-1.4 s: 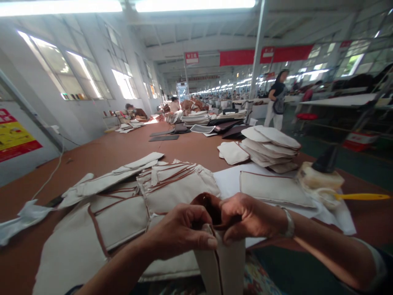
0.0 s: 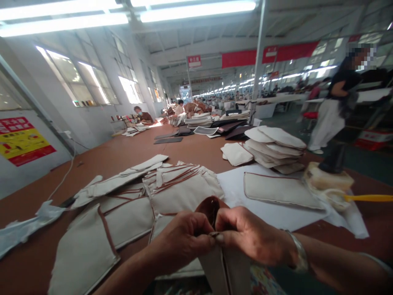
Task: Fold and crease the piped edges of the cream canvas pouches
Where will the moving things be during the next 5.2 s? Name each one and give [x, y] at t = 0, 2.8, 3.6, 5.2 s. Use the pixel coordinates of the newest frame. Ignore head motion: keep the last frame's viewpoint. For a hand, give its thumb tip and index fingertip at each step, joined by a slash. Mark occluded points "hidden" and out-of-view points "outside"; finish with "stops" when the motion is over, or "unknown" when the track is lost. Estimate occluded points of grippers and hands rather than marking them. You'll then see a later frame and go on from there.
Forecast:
cream canvas pouch with brown piping: [222, 264] [233, 256] [230, 270] [230, 143]
right hand: [217, 239]/[224, 239] [242, 239]/[236, 244] [245, 250]/[239, 249] [241, 144]/[242, 144]

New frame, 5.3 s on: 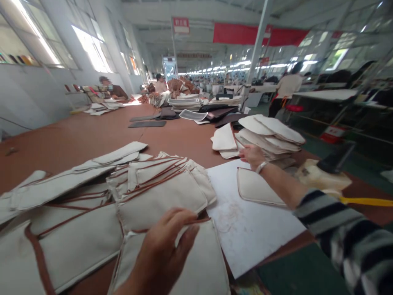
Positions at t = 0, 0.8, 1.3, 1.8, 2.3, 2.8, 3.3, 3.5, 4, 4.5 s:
cream canvas pouch with brown piping: [187, 264] outside hidden hidden hidden hidden hidden hidden hidden hidden
left hand: [193, 230]/[198, 224] [207, 262]/[205, 268] unknown
right hand: [237, 146]/[237, 146] [251, 242]/[238, 223] outside unknown

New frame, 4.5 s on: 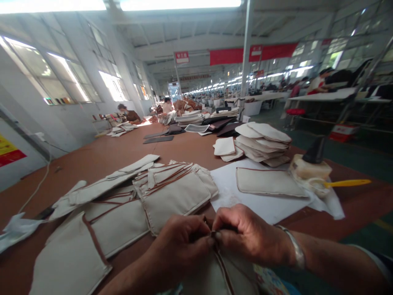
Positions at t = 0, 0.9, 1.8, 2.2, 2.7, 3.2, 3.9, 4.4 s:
cream canvas pouch with brown piping: [221, 270] [227, 277] [227, 264] [206, 268] [207, 237] [218, 254] [231, 261] [232, 262]
left hand: [213, 239]/[211, 247] [223, 249]/[213, 258] unknown
right hand: [218, 238]/[218, 240] [234, 245]/[221, 247] [235, 211]/[239, 217] [206, 241]/[209, 224] [217, 203]/[214, 198] [217, 236]/[223, 240] [224, 245]/[226, 235] [233, 233]/[232, 238]

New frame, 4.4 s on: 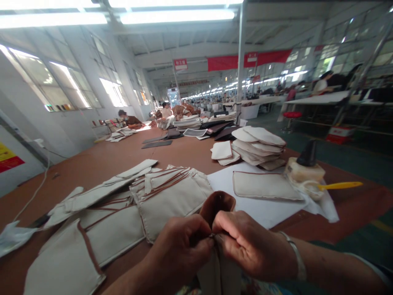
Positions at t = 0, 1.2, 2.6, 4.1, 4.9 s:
cream canvas pouch with brown piping: [219, 266] [220, 272] [221, 282] [225, 151] [225, 151]
cream canvas pouch with brown piping: [173, 203] [173, 203] [173, 203] [177, 206] [205, 223]
left hand: [210, 243]/[209, 250] [209, 244]/[208, 255] [217, 261]/[208, 268] [178, 181]/[177, 178] [178, 200]/[170, 201]
right hand: [222, 238]/[220, 242] [220, 243]/[213, 240] [217, 254]/[225, 261] [220, 153]/[221, 153] [194, 182]/[190, 172]

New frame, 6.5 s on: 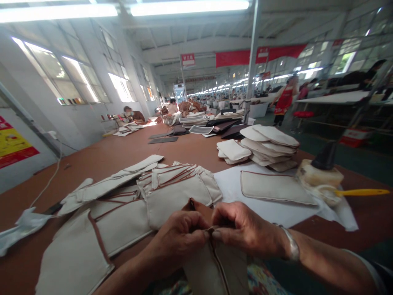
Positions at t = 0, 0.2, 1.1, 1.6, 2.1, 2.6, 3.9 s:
cream canvas pouch with brown piping: [215, 264] [219, 266] [223, 269] [222, 275] [223, 284] [232, 281] [237, 285]
left hand: [208, 234]/[208, 240] [210, 236]/[211, 240] [199, 228]/[198, 241] [214, 243]/[214, 253] [227, 250]/[213, 262] [229, 260]/[217, 273] [246, 272]/[246, 267]
right hand: [213, 238]/[216, 234] [215, 234]/[216, 232] [218, 237]/[217, 236] [223, 241]/[219, 243] [233, 265]/[225, 261] [236, 264]/[253, 258] [261, 263]/[250, 268]

